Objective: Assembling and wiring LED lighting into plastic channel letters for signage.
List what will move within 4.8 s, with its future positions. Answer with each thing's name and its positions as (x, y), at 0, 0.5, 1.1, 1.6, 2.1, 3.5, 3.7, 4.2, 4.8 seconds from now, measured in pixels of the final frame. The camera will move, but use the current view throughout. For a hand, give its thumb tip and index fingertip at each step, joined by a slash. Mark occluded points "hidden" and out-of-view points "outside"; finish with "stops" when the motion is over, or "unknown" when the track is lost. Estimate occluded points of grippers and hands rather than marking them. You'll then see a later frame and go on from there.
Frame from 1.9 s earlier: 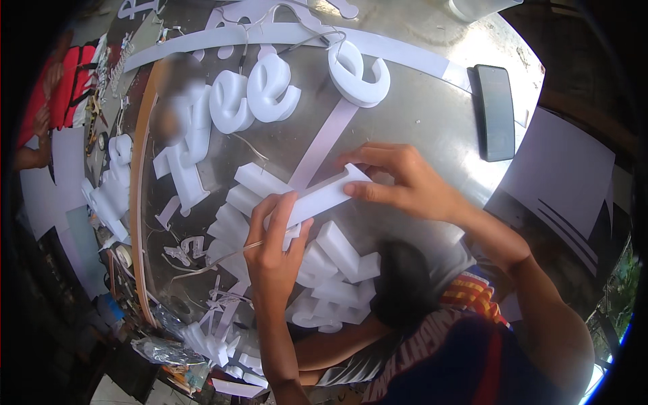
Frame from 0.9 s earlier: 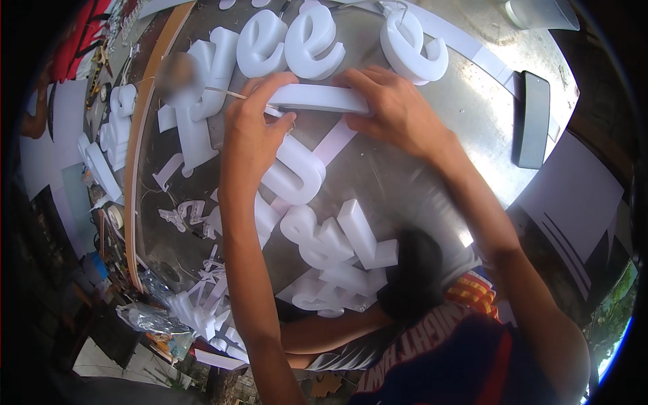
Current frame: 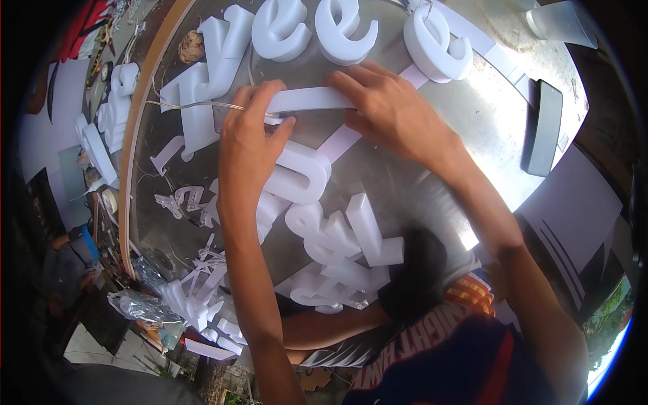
white channel letter l with wire: (312, 99) (325, 86) (309, 86) (312, 85) stops
left hand: (289, 117)/(285, 85) (290, 97)/(289, 70) (267, 93)/(274, 56) (180, 128)/(171, 95) (202, 216)/(184, 200) (188, 260)/(179, 257) (194, 257)/(184, 256) (208, 246)/(195, 244) (218, 260)/(199, 248)
right hand: (357, 110)/(340, 80) (364, 105)/(350, 65) (361, 107)/(348, 71) (358, 104)/(351, 59) (360, 105)/(384, 57) (405, 92)/(419, 99) (401, 96)/(415, 102) (401, 93)/(417, 98) (406, 86)/(423, 90)

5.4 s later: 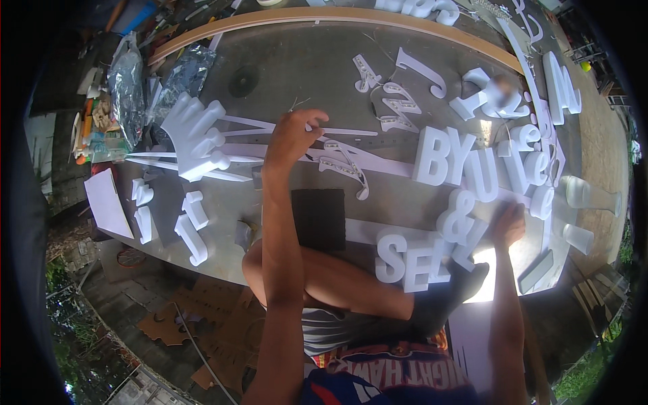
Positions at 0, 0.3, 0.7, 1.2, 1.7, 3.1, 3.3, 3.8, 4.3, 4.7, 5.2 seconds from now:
white plastic letter v shell: (143, 224) (143, 224) (143, 224) (143, 224) (143, 224) (143, 224) (144, 226) (144, 302) (308, 364) outside outside
v-shaped backing plate with LEDs: (344, 165) (344, 165) (344, 165) (344, 165) (344, 165) (344, 165) (338, 161) (350, 208) (346, 339) (362, 392) outside
left hand: (320, 134)/(323, 118) (314, 124)/(313, 110) (321, 127)/(316, 114) (320, 127)/(316, 113) (325, 135)/(324, 119) (154, 235)/(142, 236) (153, 236)/(146, 237) (160, 300)/(161, 296) (342, 376)/(325, 374) (309, 392)/(288, 383) outside/(321, 395)
right hand: (514, 201)/(514, 209) (514, 201)/(514, 210) (515, 199)/(515, 209) (514, 202)/(513, 209) (514, 200)/(513, 209) (355, 185)/(373, 153) (350, 179)/(364, 150) (366, 218)/(362, 214) (360, 355)/(331, 328) (390, 383)/(356, 380) outside

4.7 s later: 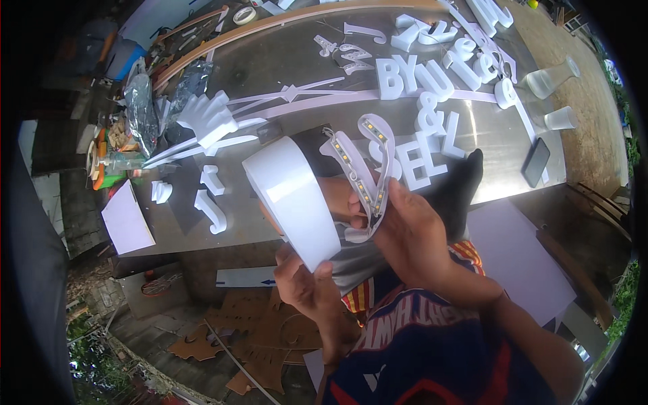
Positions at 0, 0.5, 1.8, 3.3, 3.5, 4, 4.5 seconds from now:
white plastic letter v shell: (294, 202) (335, 223) (425, 220) (430, 278) (442, 279) (431, 276) (421, 258)
v-shaped backing plate with LEDs: (364, 172) (431, 174) (434, 166) (397, 253) (400, 253) (390, 255) (394, 232)
left hand: (328, 259)/(303, 254) (362, 261)/(339, 249) (388, 263)/(381, 262) (390, 324)/(366, 249) (366, 276)/(346, 254) (374, 248)/(355, 250) (380, 243)/(367, 238)
right hand: (397, 179)/(362, 187) (457, 203)/(403, 194) (382, 289)/(418, 177) (478, 307)/(426, 214) (484, 289)/(420, 216) (464, 264)/(409, 219) (456, 232)/(408, 205)

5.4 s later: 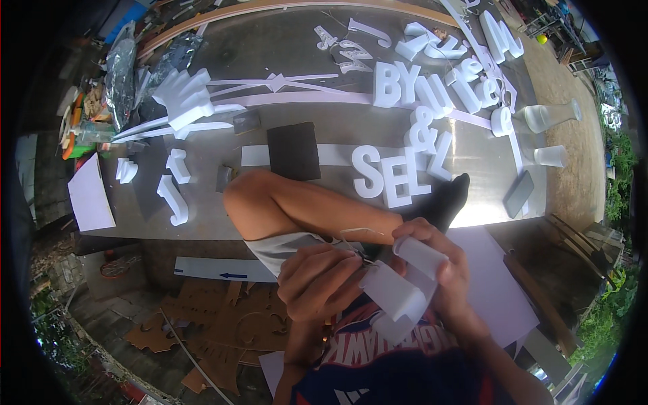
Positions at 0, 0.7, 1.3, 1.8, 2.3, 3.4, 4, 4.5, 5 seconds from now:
white plastic letter v shell: (403, 289) (392, 287) (416, 262) (418, 287) (418, 308) (359, 246) (333, 254) (333, 266) (343, 261)
v-shaped backing plate with LEDs: (383, 263) (398, 248) (409, 236) (407, 262) (409, 281) (373, 211) (338, 220) (337, 233) (348, 233)
left hand: (360, 268)/(354, 257) (341, 252)/(338, 243) (421, 301)/(368, 223) (420, 320)/(378, 254) (426, 324)/(398, 270) (379, 282)/(334, 202) (330, 280)/(325, 199) (335, 296)/(335, 210) (303, 280)/(331, 199)
right hand: (449, 263)/(395, 229) (405, 264)/(377, 235) (450, 295)/(433, 208) (414, 322)/(434, 243) (420, 356)/(440, 272) (386, 295)/(399, 236) (374, 307)/(391, 240) (374, 305)/(396, 251) (383, 298)/(410, 243)

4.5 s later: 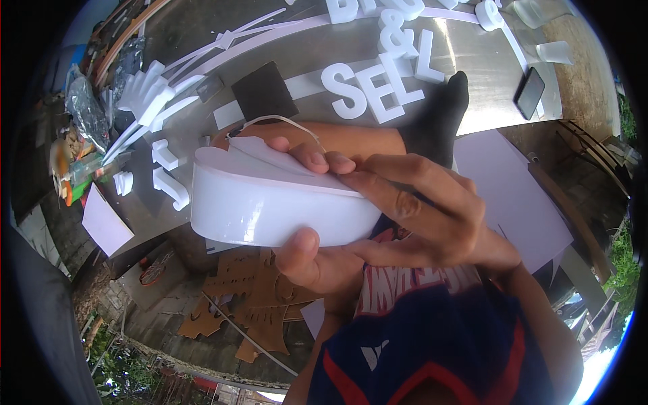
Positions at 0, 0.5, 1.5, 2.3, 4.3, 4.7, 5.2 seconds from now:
white plastic letter v shell: (281, 208) (287, 200) (285, 222) (297, 204) (331, 176) (317, 189) (319, 214)
v-shaped backing plate with LEDs: (275, 167) (285, 164) (285, 172) (299, 155) (370, 81) (351, 105) (345, 120)
left hand: (288, 244)/(273, 141) (245, 234)/(261, 131) (291, 260)/(285, 100) (298, 281)/(311, 123) (397, 243)/(326, 87) (288, 259)/(309, 99) (254, 333)/(257, 98)
right hand: (356, 244)/(356, 170) (363, 234)/(369, 156) (403, 229)/(388, 171) (417, 205)/(403, 160) (437, 168)/(424, 126) (444, 167)/(426, 126) (441, 192)/(429, 157)

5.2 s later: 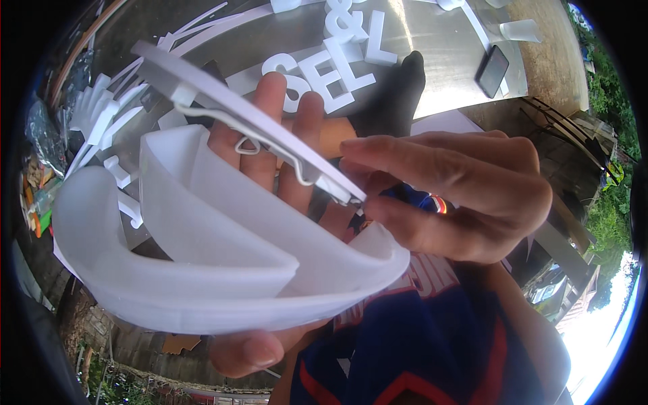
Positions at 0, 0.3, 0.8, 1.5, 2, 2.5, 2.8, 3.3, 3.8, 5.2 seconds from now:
white plastic letter v shell: (223, 248) (225, 248) (229, 261) (226, 217) (237, 195) (236, 179) (239, 169) (244, 142) (246, 152) (233, 175)
v-shaped backing plate with LEDs: (253, 119) (299, 95) (316, 97) (305, 91) (247, 98) (268, 88) (275, 82) (278, 79) (322, 78) (267, 111)
left hand: (179, 388)/(150, 114) (233, 385)/(215, 102) (293, 383)/(239, 89) (207, 282)/(185, 136) (301, 178)/(197, 108) (273, 290)/(224, 69) (241, 231)/(222, 107) (268, 196)/(267, 77) (253, 189)/(229, 70) (199, 219)/(184, 91)
right hand: (389, 194)/(365, 153) (405, 197)/(383, 133) (413, 189)/(389, 151) (400, 175)/(373, 104) (382, 165)/(353, 106) (374, 170)/(343, 102) (363, 171)/(331, 97) (357, 157)/(339, 101) (373, 154)/(353, 85) (373, 200)/(344, 133)

